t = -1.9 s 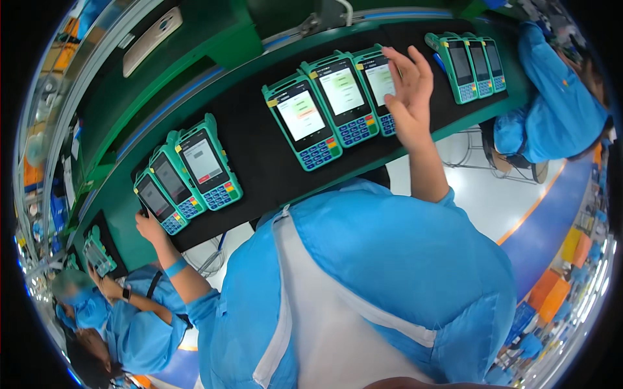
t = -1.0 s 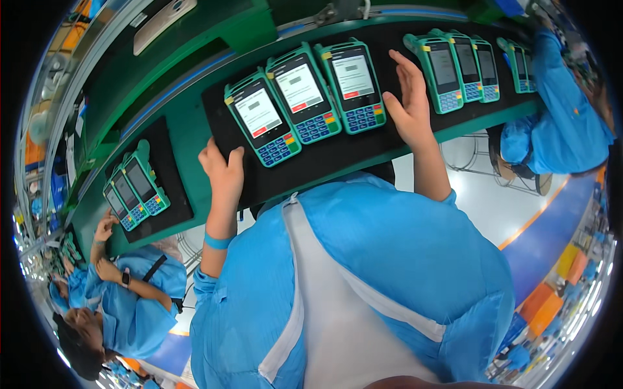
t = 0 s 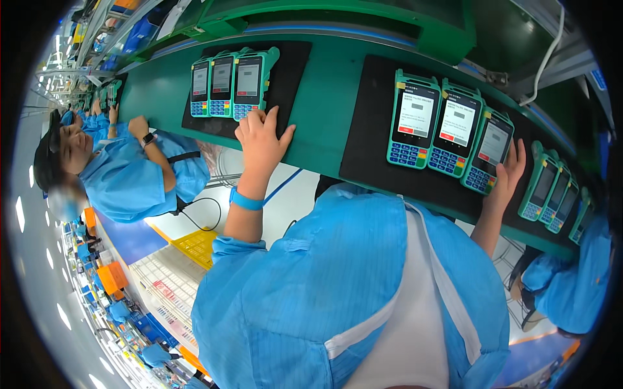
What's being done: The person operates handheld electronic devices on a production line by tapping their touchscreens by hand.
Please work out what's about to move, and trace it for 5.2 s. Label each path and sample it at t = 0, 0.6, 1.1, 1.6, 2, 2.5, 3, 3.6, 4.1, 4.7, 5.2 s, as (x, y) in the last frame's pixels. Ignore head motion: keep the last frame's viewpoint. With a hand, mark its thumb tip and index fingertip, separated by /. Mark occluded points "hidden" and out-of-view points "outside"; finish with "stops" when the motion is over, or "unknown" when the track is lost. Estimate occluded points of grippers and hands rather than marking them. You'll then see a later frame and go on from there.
black tray with three green payment terminals: (223, 86) (224, 86) (264, 97) stops
left hand: (288, 127)/(274, 108) (293, 106)/(293, 109) (341, 138)/(336, 140) (398, 155)/(409, 130) (332, 132)/(336, 127) (299, 126)/(304, 114) (269, 116)/(270, 106) (236, 113)/(236, 104) (294, 126)/(297, 112) (275, 100)/(274, 85) (302, 106)/(303, 88)

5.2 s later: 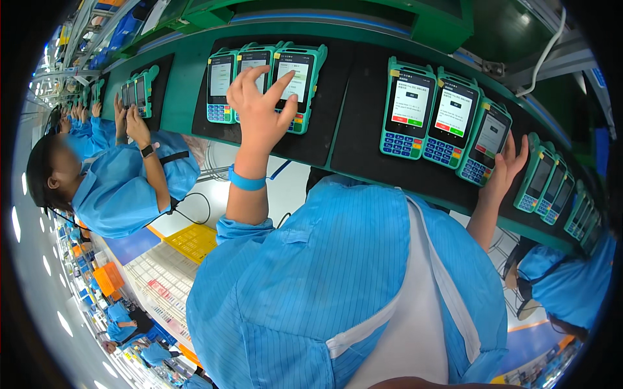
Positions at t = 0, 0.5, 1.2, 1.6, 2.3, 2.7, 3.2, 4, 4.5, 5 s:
left hand: (291, 96)/(292, 78) (236, 92)/(231, 76) (349, 122)/(359, 108) (399, 141)/(410, 125) (334, 109)/(339, 88) (185, 95)/(177, 91) (195, 86)/(193, 89) (193, 85)/(193, 78) (292, 96)/(294, 76) (275, 98)/(269, 78)

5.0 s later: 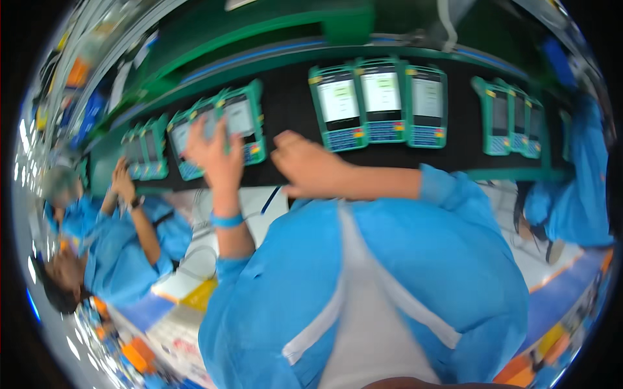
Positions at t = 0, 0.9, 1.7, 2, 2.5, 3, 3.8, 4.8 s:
left hand: (233, 138)/(222, 122) (177, 182)/(178, 184) (196, 165)/(182, 159) (185, 137)/(176, 129) (186, 146)/(180, 129) (200, 146)/(175, 133) (207, 147)/(177, 134) (198, 148)/(180, 135)
right hand: (288, 186)/(281, 154) (283, 182)/(274, 158) (285, 161)/(273, 132) (262, 144)/(251, 112) stops

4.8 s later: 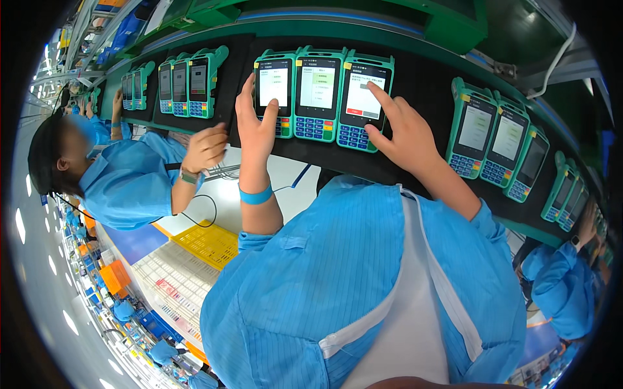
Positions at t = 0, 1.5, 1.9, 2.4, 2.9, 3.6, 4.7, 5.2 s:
left hand: (276, 102)/(255, 79) (189, 102)/(178, 94) (175, 98)/(166, 92) (173, 90)/(164, 81) (175, 85)/(166, 76) (194, 90)/(187, 75) (224, 121)/(217, 122) (238, 73)/(232, 64)

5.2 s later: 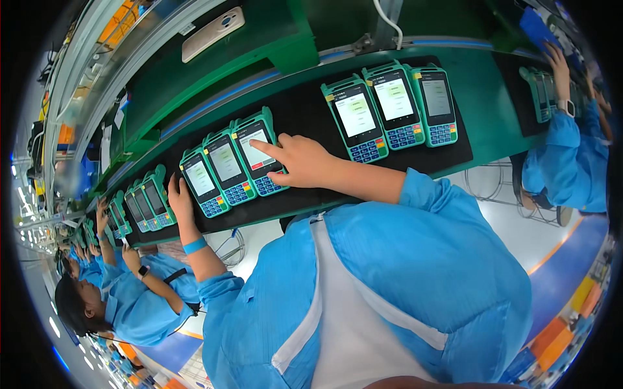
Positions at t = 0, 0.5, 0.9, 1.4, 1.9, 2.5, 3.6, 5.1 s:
black tray with three green payment terminals: (229, 168) (313, 137) (340, 130) stops
black tray with three green payment terminals: (145, 204) (145, 204) (145, 204) (145, 204) (151, 201) (191, 193) stops
left hand: (181, 179)/(175, 173) (232, 157)/(223, 148) (255, 162)/(245, 151) (185, 204)/(171, 198) (187, 193)/(183, 195) (265, 186)/(259, 182) (197, 358)/(185, 349) unknown
right hand: (276, 176)/(256, 142) (359, 126)/(370, 81) (387, 100)/(388, 84) (387, 102)/(389, 86) (389, 101)/(389, 84) (398, 96)/(394, 83) (411, 86)/(402, 74) (409, 106)/(403, 74)

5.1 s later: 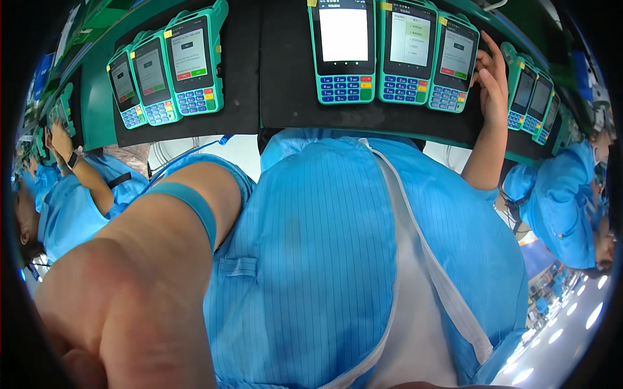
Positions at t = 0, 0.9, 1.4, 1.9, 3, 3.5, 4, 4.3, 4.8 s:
right hand: (482, 69)/(481, 35) (488, 67)/(483, 35) (489, 68)/(484, 36) (487, 68)/(485, 39) (487, 68)/(484, 38) (486, 67)/(483, 39) (484, 70)/(483, 40) (475, 66)/(477, 39) (469, 64)/(474, 39)

